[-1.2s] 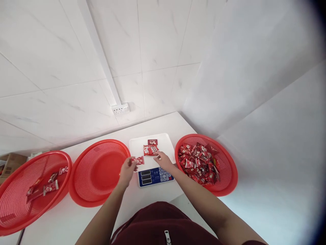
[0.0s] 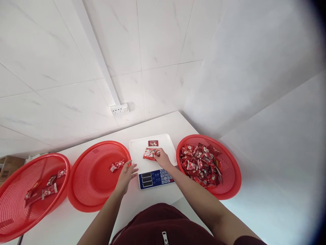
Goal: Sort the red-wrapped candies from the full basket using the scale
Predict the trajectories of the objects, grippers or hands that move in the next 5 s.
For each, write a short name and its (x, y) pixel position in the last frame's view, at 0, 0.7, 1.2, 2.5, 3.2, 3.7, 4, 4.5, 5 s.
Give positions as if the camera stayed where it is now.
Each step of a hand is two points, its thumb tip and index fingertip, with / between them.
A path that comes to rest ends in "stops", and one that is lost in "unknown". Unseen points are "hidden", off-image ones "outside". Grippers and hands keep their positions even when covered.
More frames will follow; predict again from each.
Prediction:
large red and white candy packet: (150, 154) (113, 167) (112, 171) stops
dark red candy packet: (153, 143) (153, 143) (155, 143) (108, 190) stops
red and yellow LOVE packet: hidden hidden hidden hidden hidden hidden hidden (207, 154) (154, 163)
left hand: (134, 163)/(131, 160) (119, 164)/(115, 158) (154, 146)/(158, 143) (158, 174)/(158, 168) (147, 158)/(148, 156) (147, 171)/(149, 167) (150, 171)/(151, 168) (148, 173)/(150, 171) (147, 175)/(148, 173)
right hand: (155, 156)/(155, 153) (169, 166)/(166, 162) (178, 176)/(174, 171) (203, 173)/(200, 166) (168, 167)/(169, 151) (217, 166)/(218, 163) (213, 165)/(217, 160) (210, 161)/(208, 156) (193, 174)/(190, 170)

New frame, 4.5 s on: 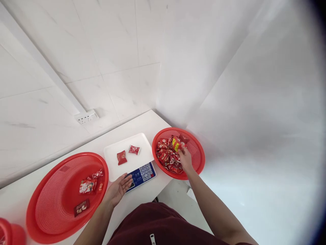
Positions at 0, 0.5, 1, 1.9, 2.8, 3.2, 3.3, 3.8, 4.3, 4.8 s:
red and yellow LOVE packet: (176, 144) (130, 165) stops
bright red candy packet: hidden hidden hidden hidden hidden hidden hidden hidden (180, 161) (153, 176)
left hand: (126, 177)/(127, 174) (124, 179)/(126, 176) (127, 176)/(128, 174) (126, 179)/(127, 177) (127, 178)/(129, 177) (127, 180)/(129, 178) (127, 180)/(129, 178) (125, 180)/(127, 178) (135, 173)/(136, 172) (147, 172)/(145, 171)
right hand: (178, 149)/(178, 145) (169, 165)/(166, 162) (170, 163)/(174, 153) (177, 164)/(174, 156) (176, 159)/(176, 156) (175, 161)/(177, 156) (174, 161)/(177, 156) (174, 159)/(174, 157) (175, 152)/(176, 150) (146, 165)/(147, 161)

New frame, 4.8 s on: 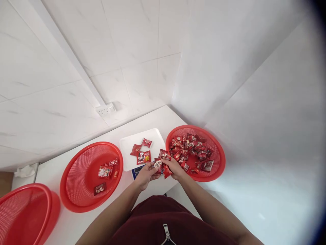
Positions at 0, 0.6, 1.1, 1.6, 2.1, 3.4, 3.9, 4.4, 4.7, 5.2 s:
red plastic basket: (92, 177) (92, 177) (92, 177) (92, 177) (92, 177) hidden hidden (22, 198) stops
red plastic basket: (24, 218) (24, 218) (24, 218) (24, 218) (24, 218) (24, 218) (24, 218) (88, 192) stops
red and yellow LOVE packet: (144, 158) (144, 158) (144, 158) (144, 158) (144, 158) (144, 158) (144, 158) (144, 158) (145, 158) (109, 165)
long dark red candy: (157, 164) (150, 149) stops
small red and white candy: hidden (159, 160) (146, 169) (148, 169) (142, 154) (142, 154) (142, 154) (142, 154) hidden hidden
bright red candy packet: (167, 171) (168, 176) (165, 173) (166, 175) (187, 166) hidden hidden hidden hidden hidden
left hand: (160, 167)/(158, 165) (155, 162)/(155, 159) (147, 162)/(148, 162) (153, 172)/(150, 162) (144, 170)/(145, 160) unknown
right hand: (160, 159)/(160, 156) (159, 164)/(159, 163) (156, 160)/(158, 160) (156, 163)/(155, 161) (182, 153)/(181, 152) (182, 156)/(184, 151) (183, 157)/(184, 152) (182, 158)/(183, 154) (179, 159)/(179, 154) (177, 162)/(176, 158)

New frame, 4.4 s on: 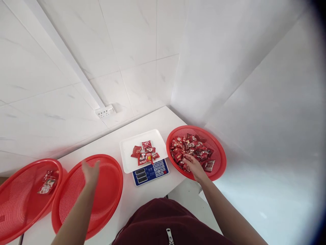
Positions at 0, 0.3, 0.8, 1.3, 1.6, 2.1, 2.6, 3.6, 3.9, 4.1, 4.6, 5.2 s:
plain red candy packet: (136, 151) (136, 151) (136, 151) (137, 150) (122, 157) hidden hidden hidden hidden hidden hidden hidden
red candy with white edges: (147, 144) (147, 144) (147, 144) (147, 144) (147, 144) (147, 144) (137, 147) (101, 180) hidden hidden hidden hidden
red and yellow LOVE packet: (145, 159) (146, 159) (109, 168) (101, 192) (101, 192) (101, 192) (101, 192) (101, 192) (101, 192) (101, 192) (101, 192) (105, 191)
long dark red candy: (151, 150) (151, 150) (151, 150) (151, 150) (151, 150) (151, 150) (151, 150) (137, 152) (113, 170) (93, 184) stops
small red candy: (156, 156) (156, 156) (156, 156) (156, 156) (156, 156) (156, 156) (156, 156) (156, 156) (156, 156) (156, 156) (143, 155) hidden
left hand: (108, 159)/(98, 155) (145, 166)/(149, 159) (105, 170)/(108, 163) (138, 157)/(139, 150) (120, 161)/(122, 156) (137, 152)/(138, 147) (134, 153)/(136, 146) (133, 155)/(137, 151) (104, 172)/(104, 164) (135, 162)/(137, 157) (140, 158)/(144, 155) (123, 184)/(118, 172)
right hand: (183, 158)/(183, 154) (179, 159)/(180, 155) (178, 162)/(177, 159) (172, 165)/(173, 158) stops

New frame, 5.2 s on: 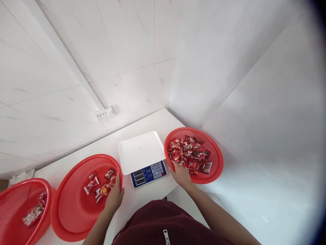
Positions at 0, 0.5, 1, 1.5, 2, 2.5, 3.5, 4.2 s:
red plastic basket: (87, 197) (79, 175) stops
red and yellow LOVE packet: (102, 193) (94, 175) stops
long dark red candy: (91, 184) (87, 167) stops
red candy with gold pattern: hidden hidden hidden hidden hidden (142, 158) (135, 153) (135, 153)
small orange-red candy: hidden hidden hidden hidden hidden hidden (143, 161) (138, 167)
red candy with gold lettering: hidden hidden hidden hidden hidden (155, 160) (150, 167) (153, 161)
left hand: (121, 186)/(116, 174) (113, 171)/(108, 163) (143, 171)/(140, 159) (140, 177)/(136, 165) (151, 172)/(149, 163) (144, 157)/(145, 157) (142, 160)/(141, 160) (136, 167)/(136, 167)
right hand: (170, 167)/(171, 161) (178, 165)/(179, 153) (187, 161)/(185, 156) (175, 156)/(174, 149) (178, 153)/(178, 149) (151, 163)/(151, 153) (151, 165)/(148, 156) (154, 161)/(154, 154)

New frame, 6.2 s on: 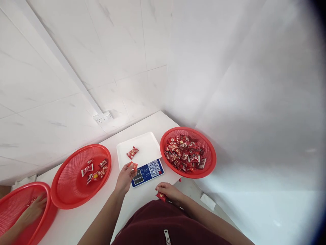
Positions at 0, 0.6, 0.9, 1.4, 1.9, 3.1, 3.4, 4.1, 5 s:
red candy with gold lettering: (161, 196) (158, 194) (155, 187) (156, 191) (154, 191) (144, 148) stops
left hand: (134, 164)/(133, 163) (157, 185)/(158, 190) (156, 184)/(156, 188) (155, 184)/(153, 193) (155, 181)/(151, 193) (146, 185)/(144, 191) (145, 187)/(144, 191) (148, 189)/(146, 192) (135, 179)/(136, 179)
right hand: (155, 188)/(157, 190) (156, 185)/(157, 184) (157, 182)/(157, 179) (154, 188)/(158, 193) (155, 187)/(157, 192) (166, 148)/(164, 145) (169, 158)/(167, 154) (184, 148)/(181, 151) (147, 173)/(146, 178)

